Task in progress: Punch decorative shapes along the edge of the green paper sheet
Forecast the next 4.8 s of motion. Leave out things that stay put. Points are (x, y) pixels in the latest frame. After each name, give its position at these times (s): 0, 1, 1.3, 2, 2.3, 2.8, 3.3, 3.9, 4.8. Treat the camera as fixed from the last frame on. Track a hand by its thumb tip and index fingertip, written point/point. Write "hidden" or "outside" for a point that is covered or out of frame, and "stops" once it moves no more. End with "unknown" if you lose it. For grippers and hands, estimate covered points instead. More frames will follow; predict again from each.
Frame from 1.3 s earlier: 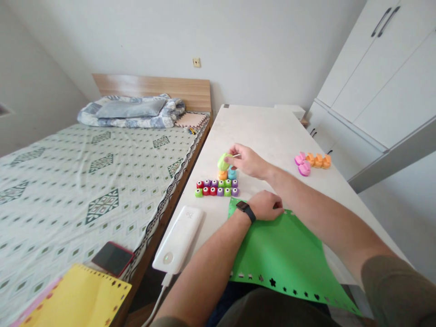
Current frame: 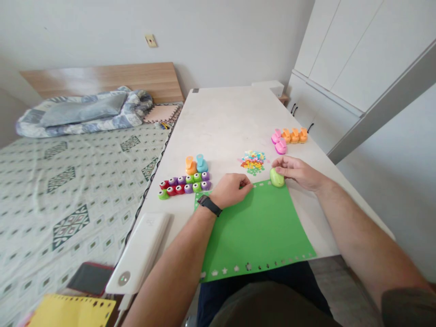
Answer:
light green craft punch: (277, 177) (277, 180) (277, 181) (276, 181) (276, 181) (277, 181) (277, 182) (277, 182) (284, 163)
right hand: (275, 171)/(273, 167) (274, 173)/(277, 170) (272, 174)/(280, 170) (272, 175)/(286, 171) (272, 174)/(285, 172) (272, 175)/(286, 171) (272, 175)/(286, 171) (272, 174)/(284, 172) (287, 153)/(294, 158)

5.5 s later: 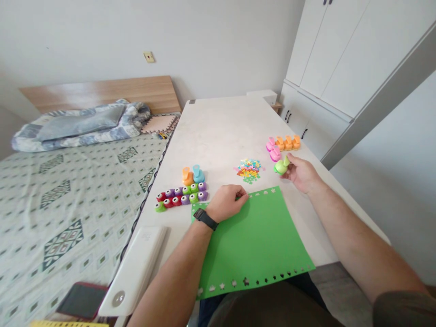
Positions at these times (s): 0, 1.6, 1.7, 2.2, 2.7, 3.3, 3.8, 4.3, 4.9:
light green craft punch: (281, 166) (286, 164) (288, 162) (290, 158) (285, 152) stops
left hand: (248, 196)/(246, 200) (253, 207)/(251, 209) stops
right hand: (286, 154)/(284, 160) (287, 153)/(291, 159) (289, 152)/(294, 157) (288, 159)/(290, 160) (284, 157)/(289, 153) (273, 196)/(270, 193) (272, 195)/(270, 196) (262, 171)/(258, 169) (234, 173)/(233, 168)

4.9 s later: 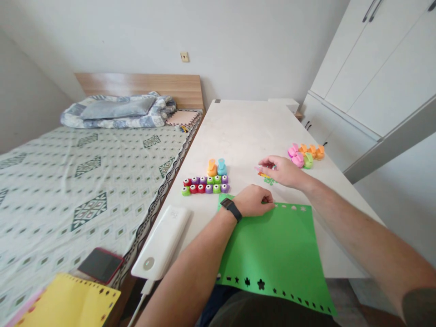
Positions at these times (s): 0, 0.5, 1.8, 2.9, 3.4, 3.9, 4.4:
orange craft punch: (213, 168) (211, 170) (302, 165) (292, 176) (286, 180) stops
green paper sheet: (274, 248) (274, 248) (272, 231) (285, 239) (283, 245) stops
left hand: (274, 205)/(271, 206) (274, 204)/(279, 198) (268, 189)/(263, 193) (273, 191)/(267, 196) (276, 192)/(265, 201) stops
right hand: (261, 169)/(259, 166) (209, 163)/(217, 161) (311, 161)/(305, 160) (296, 170)/(290, 167) (289, 176)/(281, 171) (291, 176)/(284, 172) (290, 176)/(285, 173)

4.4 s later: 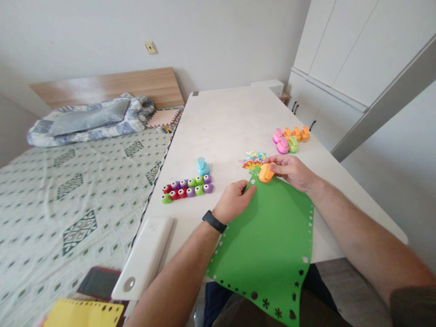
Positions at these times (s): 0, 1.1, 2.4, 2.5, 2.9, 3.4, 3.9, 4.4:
orange craft punch: (266, 173) (279, 156) (273, 161) (273, 159) (274, 160) (275, 157) (272, 155) (268, 157)
right hand: (269, 167)/(265, 164) (286, 148)/(283, 148) (274, 159)/(275, 156) (275, 158)/(275, 156) (275, 160)/(277, 156) (279, 152)/(275, 153) (273, 160)/(274, 150) (275, 165)/(269, 155)

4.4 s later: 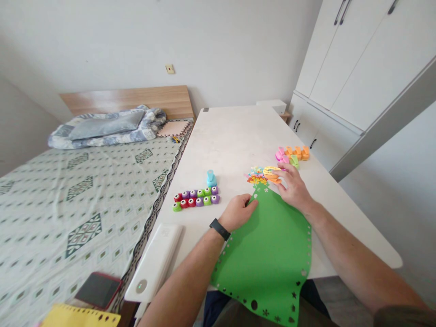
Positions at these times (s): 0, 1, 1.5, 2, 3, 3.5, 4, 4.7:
orange craft punch: (272, 174) (276, 177) (279, 178) (280, 177) (280, 173) (281, 171) (276, 177) (274, 174)
right hand: (278, 181)/(273, 172) (279, 172)/(280, 179) (283, 171)/(284, 180) unknown

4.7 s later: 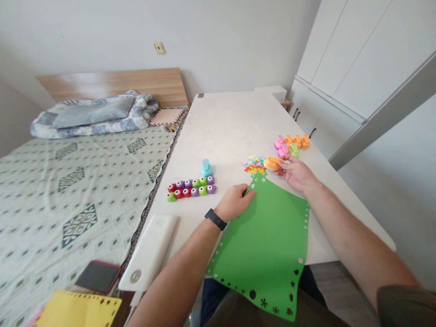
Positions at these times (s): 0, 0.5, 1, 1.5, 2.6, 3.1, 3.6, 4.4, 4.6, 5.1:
orange craft punch: (272, 163) (274, 163) (274, 162) (276, 161) hidden hidden (305, 146) (302, 152) stops
light blue craft punch: (207, 168) (207, 168) (207, 168) (207, 168) (207, 168) (207, 168) (207, 168) (206, 169) (206, 169) (262, 158)
green paper sheet: (264, 240) (264, 240) (264, 239) (264, 240) (263, 244) (263, 244) (264, 246) (263, 252) (263, 251) (264, 245)
left hand: (256, 192)/(247, 200) (256, 192)/(247, 200) (256, 192)/(247, 200) (256, 191)/(247, 200) (255, 192)/(246, 199) (255, 192)/(246, 200) (255, 193)/(247, 201) (253, 195)/(257, 194) (254, 195)/(255, 197) (255, 191)/(247, 199)

